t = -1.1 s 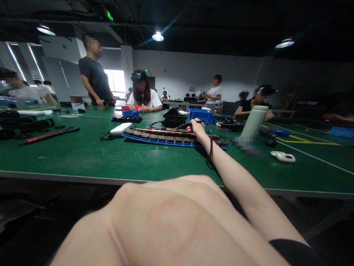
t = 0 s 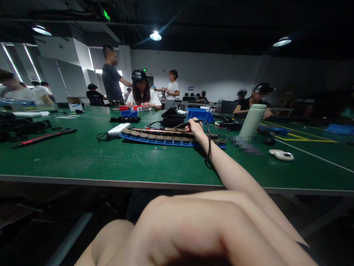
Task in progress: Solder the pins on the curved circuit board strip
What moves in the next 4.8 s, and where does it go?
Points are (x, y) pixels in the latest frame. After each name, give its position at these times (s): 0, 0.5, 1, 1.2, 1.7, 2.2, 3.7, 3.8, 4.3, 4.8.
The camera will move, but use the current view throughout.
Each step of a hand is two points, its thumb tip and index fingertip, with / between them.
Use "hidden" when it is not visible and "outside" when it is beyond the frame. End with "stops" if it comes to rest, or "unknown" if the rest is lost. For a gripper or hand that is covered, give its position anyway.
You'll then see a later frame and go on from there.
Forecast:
black corded soldering iron: (187, 123) (188, 124) (195, 122) (188, 124) stops

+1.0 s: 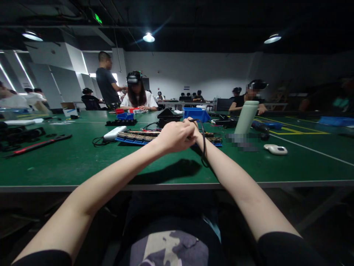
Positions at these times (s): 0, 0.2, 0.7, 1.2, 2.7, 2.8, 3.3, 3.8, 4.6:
black corded soldering iron: (189, 121) (183, 123) stops
left hand: (195, 134)/(190, 134) (172, 133)/(168, 132) (153, 131)/(150, 131) (161, 140)/(157, 138) (178, 153)/(165, 156) stops

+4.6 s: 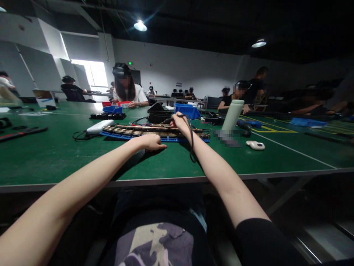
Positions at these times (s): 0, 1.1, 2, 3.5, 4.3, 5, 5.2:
right hand: (172, 116)/(173, 119) (177, 113)/(176, 117) (172, 113)/(172, 118) (172, 113)/(172, 118) (181, 116)/(179, 117) (180, 110)/(178, 112) (179, 109)/(177, 112)

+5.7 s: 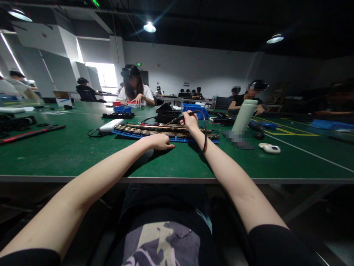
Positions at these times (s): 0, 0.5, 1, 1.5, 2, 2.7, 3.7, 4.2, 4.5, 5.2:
black corded soldering iron: (182, 117) (179, 119) (179, 119) (183, 119) (182, 120) (177, 119) (176, 119) (187, 116) (190, 118) (190, 119)
right hand: (183, 113)/(183, 117) (180, 114)/(181, 118) (179, 115)/(181, 119) (184, 116)/(184, 118) (185, 117)/(184, 118) (175, 118)/(176, 122) (175, 118)/(175, 122) (190, 112)/(189, 114) (194, 114)/(192, 117) (194, 114)/(192, 117)

